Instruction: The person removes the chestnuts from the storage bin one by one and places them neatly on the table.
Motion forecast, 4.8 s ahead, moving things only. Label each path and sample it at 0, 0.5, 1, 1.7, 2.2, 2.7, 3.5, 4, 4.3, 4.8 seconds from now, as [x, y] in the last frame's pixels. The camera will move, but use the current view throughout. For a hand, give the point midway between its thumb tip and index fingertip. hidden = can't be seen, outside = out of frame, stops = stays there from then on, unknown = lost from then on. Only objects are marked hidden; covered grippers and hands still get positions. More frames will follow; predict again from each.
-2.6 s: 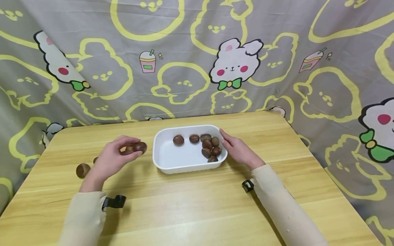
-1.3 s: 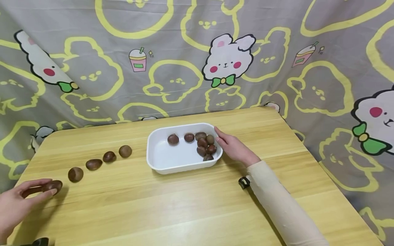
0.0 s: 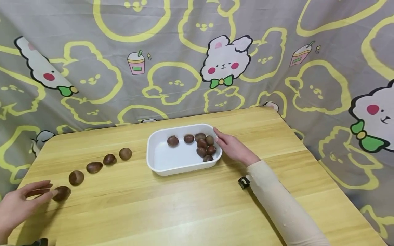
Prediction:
brown chestnut: [173, 141] [173, 141] [173, 141] [173, 141] [172, 141] [174, 144] [176, 143] [163, 144] [148, 145] [130, 151]
left hand: [49, 186] [77, 157] [139, 137] [172, 138] [176, 139] [175, 143] [178, 145] [165, 146] [150, 146] [131, 152]

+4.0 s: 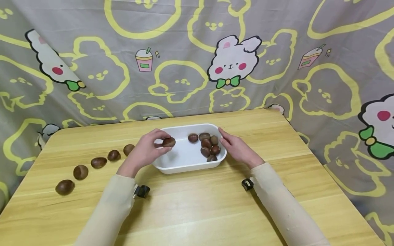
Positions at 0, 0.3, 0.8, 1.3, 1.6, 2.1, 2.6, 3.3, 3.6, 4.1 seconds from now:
brown chestnut: [169, 142] [154, 143] [136, 148] [129, 160] [130, 163] stops
left hand: [170, 144] [156, 144] [137, 149] [131, 161] [131, 164] [130, 166] [130, 165] [126, 153] [133, 148] [163, 147]

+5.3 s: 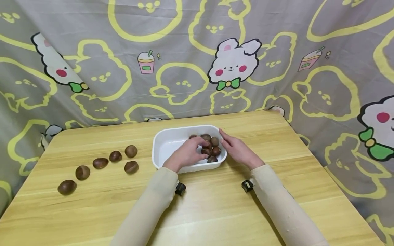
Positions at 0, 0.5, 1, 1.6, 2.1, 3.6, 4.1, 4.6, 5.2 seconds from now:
brown chestnut: [206, 152] [206, 152] [204, 156] [202, 151] [194, 145] [133, 145] [118, 157] [113, 168] [115, 170]
left hand: [208, 151] [208, 154] [206, 156] [205, 152] [198, 145] [133, 145] [118, 156] [113, 167] [114, 169]

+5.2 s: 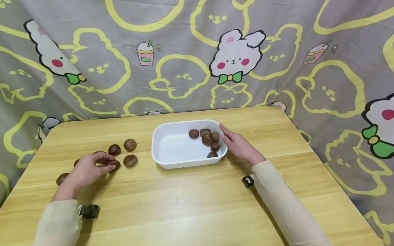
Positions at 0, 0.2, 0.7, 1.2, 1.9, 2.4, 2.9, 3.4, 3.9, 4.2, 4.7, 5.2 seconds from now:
brown chestnut: [212, 155] [212, 155] [212, 155] [212, 155] [212, 155] [212, 155] [212, 155] [211, 155] [210, 154] [209, 154] [209, 154] [203, 150]
left hand: [114, 163] [114, 163] [113, 156] [141, 147] [200, 148] [214, 152] [216, 155] [215, 157] [214, 157] [213, 156] [213, 156] [207, 152]

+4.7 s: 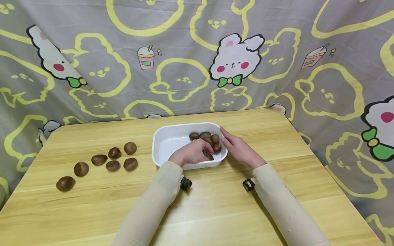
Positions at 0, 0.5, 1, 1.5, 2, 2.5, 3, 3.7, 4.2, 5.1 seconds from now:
brown chestnut: [209, 156] [203, 153] [184, 143] [163, 143] [138, 147] [98, 158] [92, 175] [97, 182] stops
left hand: [213, 158] [207, 155] [187, 143] [165, 143] [138, 146] [99, 156] [92, 172] [99, 179] [98, 178] [101, 159]

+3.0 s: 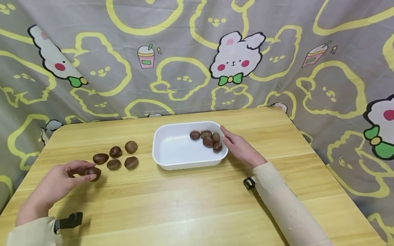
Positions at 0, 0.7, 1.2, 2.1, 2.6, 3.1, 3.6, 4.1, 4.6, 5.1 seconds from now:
brown chestnut: [93, 174] [98, 180] stops
left hand: [93, 171] [100, 178] [99, 177] [102, 158] [164, 136] [202, 140] [210, 142] [211, 145] [210, 147] [205, 141]

